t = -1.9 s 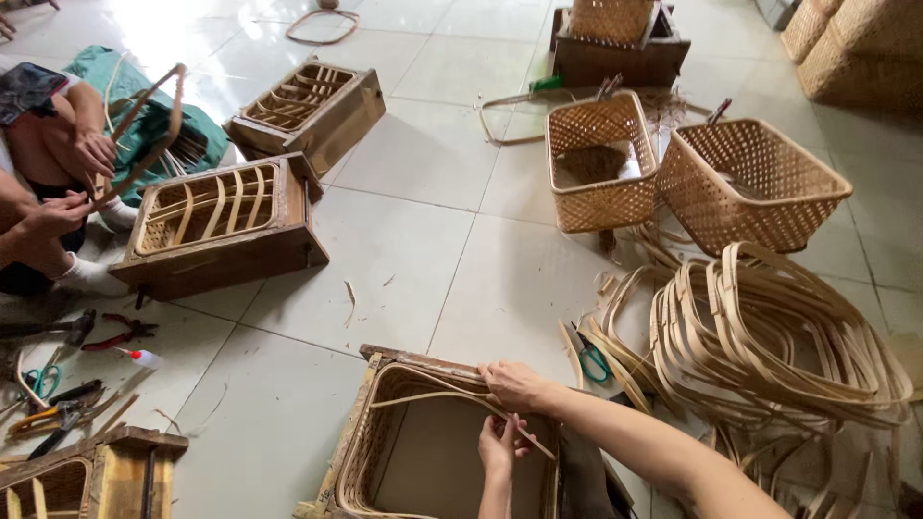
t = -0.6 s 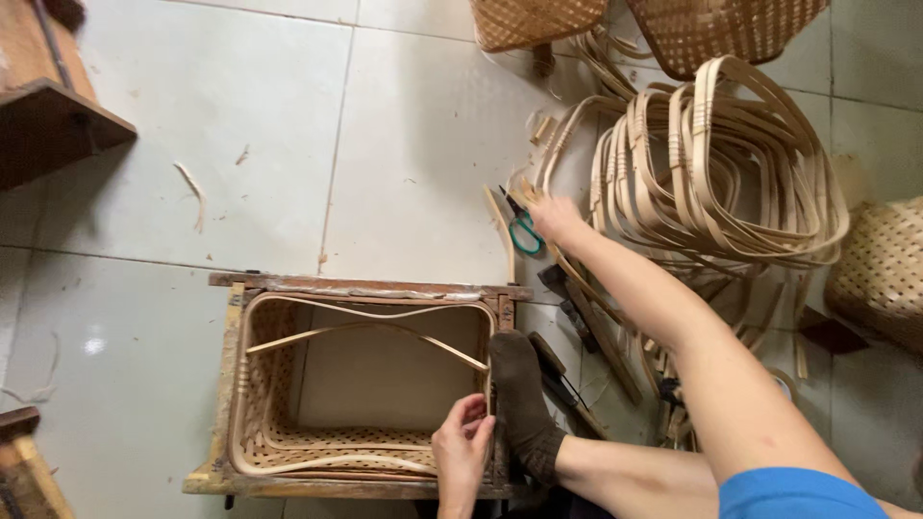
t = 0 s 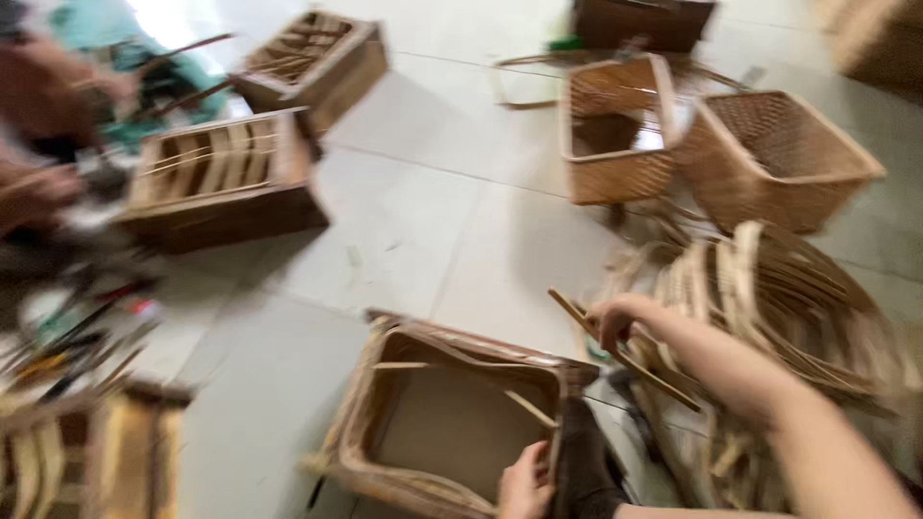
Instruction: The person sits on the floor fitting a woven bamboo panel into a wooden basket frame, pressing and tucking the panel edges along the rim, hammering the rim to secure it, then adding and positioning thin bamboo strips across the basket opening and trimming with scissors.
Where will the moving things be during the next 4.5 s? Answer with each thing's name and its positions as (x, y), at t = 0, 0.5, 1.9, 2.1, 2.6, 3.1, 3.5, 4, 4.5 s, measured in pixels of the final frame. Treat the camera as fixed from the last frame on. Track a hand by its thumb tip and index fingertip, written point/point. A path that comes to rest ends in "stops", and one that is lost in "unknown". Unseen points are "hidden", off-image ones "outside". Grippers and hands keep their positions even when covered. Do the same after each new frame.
wooden frame with woven basket: (454, 425) (454, 425) (454, 425) (454, 425) (454, 425) (454, 425) (454, 425) (454, 425) (439, 364)
long bamboo strip: (623, 350) (458, 383) (459, 413) (459, 403) (454, 430) (467, 394) (449, 368) stops
left hand: (559, 481)/(544, 437) (500, 427)/(510, 409) (524, 435)/(522, 424) (512, 430)/(503, 414) (494, 432)/(470, 412) (489, 397)/(470, 399) (489, 473)/(465, 430) outside (450, 438)/(430, 393)
right hand: (594, 347)/(592, 340) (398, 355)/(397, 349) (388, 376)/(407, 371) (401, 375)/(399, 364) (405, 415)/(398, 403) (545, 378)/(513, 359) (526, 437)/(522, 422) (550, 392)/(550, 391) (576, 416)/(574, 413)

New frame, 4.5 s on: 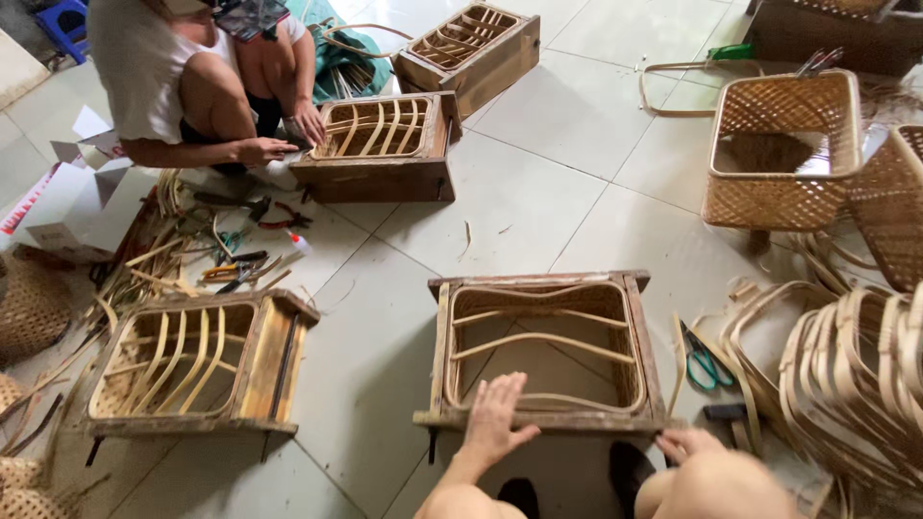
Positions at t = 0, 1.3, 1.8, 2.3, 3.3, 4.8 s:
wooden frame with woven basket: (541, 353) (564, 369) (554, 370) (558, 373) (556, 373) (551, 373)
hammer: (736, 428) (736, 428) (736, 428) (736, 428) (798, 483) (762, 393)
short bamboo strip: hidden hidden hidden hidden (734, 400) (753, 373)
short bamboo strip: (678, 363) (690, 338) (709, 362) (684, 343) stops
left hand: (532, 428)/(522, 380) (580, 501)/(577, 446) (584, 501)/(577, 445) (576, 490)/(568, 439) stops
right hand: (669, 449)/(667, 446) (676, 363)/(685, 346) (704, 370)/(716, 350) (727, 475)/(750, 458) (745, 453)/(747, 458) (688, 434)/(650, 404)

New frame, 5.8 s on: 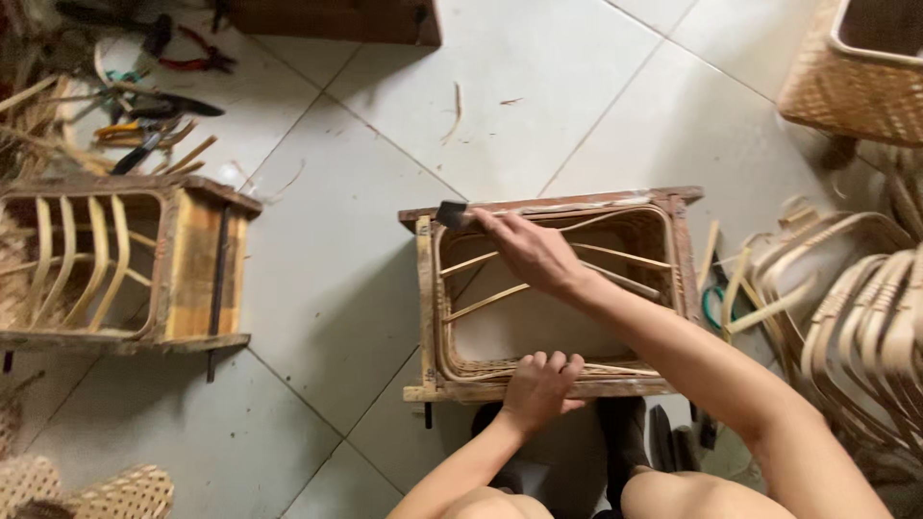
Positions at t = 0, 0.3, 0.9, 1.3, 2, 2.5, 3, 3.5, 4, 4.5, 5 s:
wooden frame with woven basket: (551, 296) (559, 296) (555, 301) (529, 317) (525, 315) (532, 311) stops
hammer: (526, 248) (499, 255) (594, 355) (769, 486) (800, 482) stops
short bamboo strip: (773, 307) (773, 307) (773, 307) (773, 307) (758, 301) (634, 313) (624, 320) (619, 321) (636, 290) (696, 268) (707, 284)
left hand: (579, 406)/(574, 359) (584, 402)/(578, 359) (585, 408)/(575, 373) (578, 427)/(576, 380) (570, 428)/(571, 389) (584, 425)/(576, 391) (583, 359)/(570, 327) (559, 250)/(563, 231) (557, 252)/(553, 241) (561, 251)/(555, 246) (562, 251)/(557, 235)
right hand: (504, 238)/(484, 206) (484, 253)/(462, 219) (580, 362)/(559, 322) (739, 458)/(760, 450) (768, 281)/(769, 273) (635, 230)/(623, 238) (609, 247)/(609, 256) (596, 248)/(604, 253) (620, 234)/(619, 237) (647, 232)/(648, 233) (653, 249)/(641, 225)

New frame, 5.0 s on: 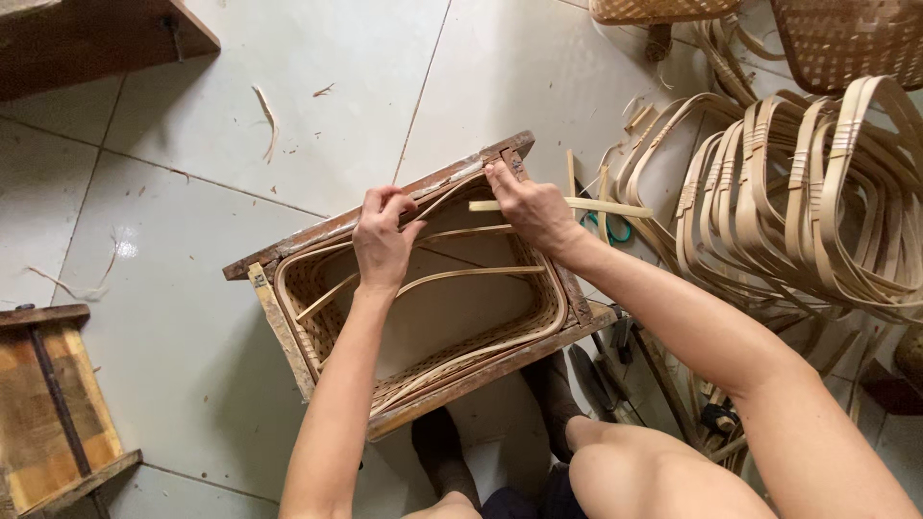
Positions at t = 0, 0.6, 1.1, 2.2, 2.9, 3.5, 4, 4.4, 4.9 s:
short bamboo strip: (570, 203) (528, 222) (503, 267) (502, 277) (497, 262) (491, 257) stops
short bamboo strip: (571, 176) (571, 176) (571, 176) (571, 176) (571, 176) (571, 176) (573, 197) (564, 155) (461, 283)
left hand: (423, 223)/(410, 210) (447, 301)/(448, 268) (490, 387)/(481, 356) (421, 220)/(412, 206) (398, 232)/(388, 217) (393, 228)/(386, 220) (397, 248)/(389, 234) (467, 401)/(450, 361) (469, 395)/(455, 365)
right hand: (512, 188)/(493, 167) (466, 197)/(459, 184) (477, 181)/(470, 194) (465, 219)/(466, 217) (430, 222)/(406, 180) (435, 199)/(425, 171) (563, 173)/(572, 160) (553, 102)/(539, 100) (439, 204)/(433, 211)

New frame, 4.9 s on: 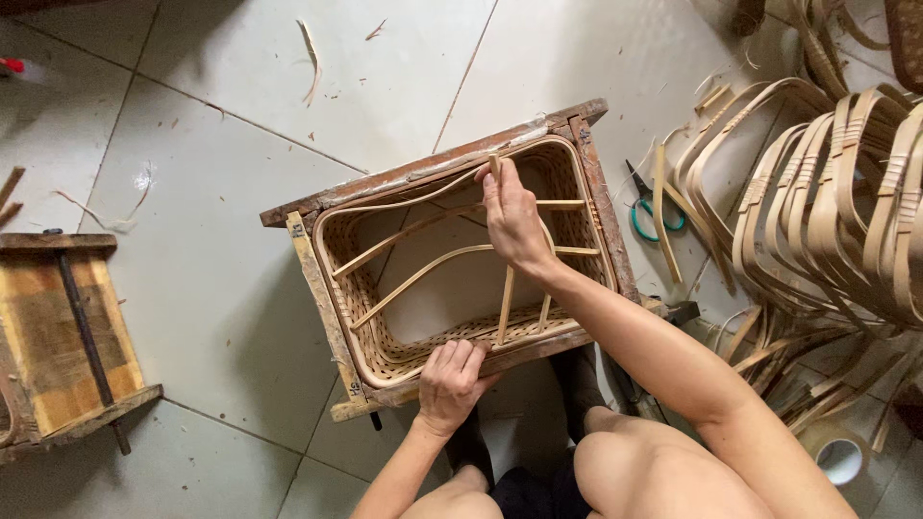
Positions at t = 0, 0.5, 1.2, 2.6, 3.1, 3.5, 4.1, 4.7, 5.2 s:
wooden frame with woven basket: (464, 262) (462, 261) (460, 262) (446, 253) (433, 268) (439, 272) (471, 249) (475, 250) (480, 249)
short bamboo strip: (548, 245) (548, 245) (548, 245) hidden (674, 224) (686, 289) stops
short bamboo strip: (508, 259) (512, 258) (510, 262) (523, 246) (655, 244) (730, 316) stops
wooden-handled knife: (623, 386) (623, 386) (623, 386) (623, 386) (623, 386) (628, 405) (634, 368) (478, 156) (470, 160)
left hand: (495, 374)/(485, 342) (447, 203)/(437, 178) (439, 188)/(433, 173) (428, 184)/(424, 162) (324, 227)/(324, 214) (309, 234)/(320, 213) (321, 213)/(321, 196) (328, 211)/(322, 191) (333, 221)/(334, 191)
right hand: (490, 172)/(481, 180) (480, 191)/(487, 192) (470, 212)/(479, 198) (482, 169)/(487, 166) (661, 251)/(668, 234) (629, 377)/(640, 360) (619, 356)/(626, 333) (419, 187)/(396, 166) (404, 188)/(389, 170)

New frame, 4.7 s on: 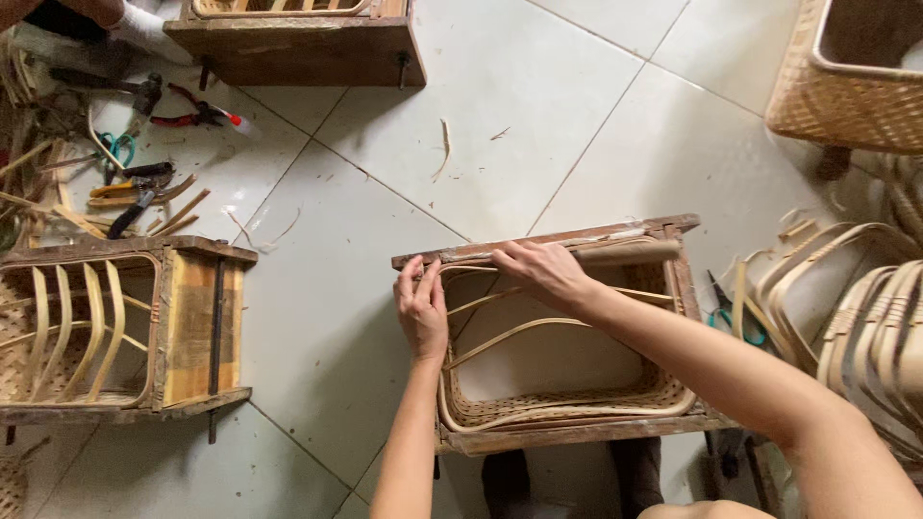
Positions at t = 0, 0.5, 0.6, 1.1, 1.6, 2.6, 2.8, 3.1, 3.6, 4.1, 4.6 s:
wooden-handled knife: (577, 255) (567, 258) (565, 261) (546, 213) (563, 200) (555, 254) (556, 245) (548, 207) (527, 193) (741, 217) (745, 229)
left hand: (437, 279)/(437, 261) (438, 287)/(446, 263) (439, 287)/(446, 263) (437, 287)/(446, 266) (437, 288)/(444, 267) (441, 289)/(453, 264) (444, 288)/(453, 263) (440, 284)/(460, 262) (444, 294)/(456, 262) (530, 271)/(536, 258) (526, 272)/(531, 264)
right hand: (518, 272)/(502, 252) (502, 270)/(493, 253) (497, 269)/(492, 255) (478, 257)/(485, 251) (491, 239)/(492, 234) (487, 265)/(490, 260) (489, 264)/(488, 256) (480, 258)/(485, 254) (473, 258)/(485, 255) (639, 241)/(645, 233) (643, 247)/(661, 247)

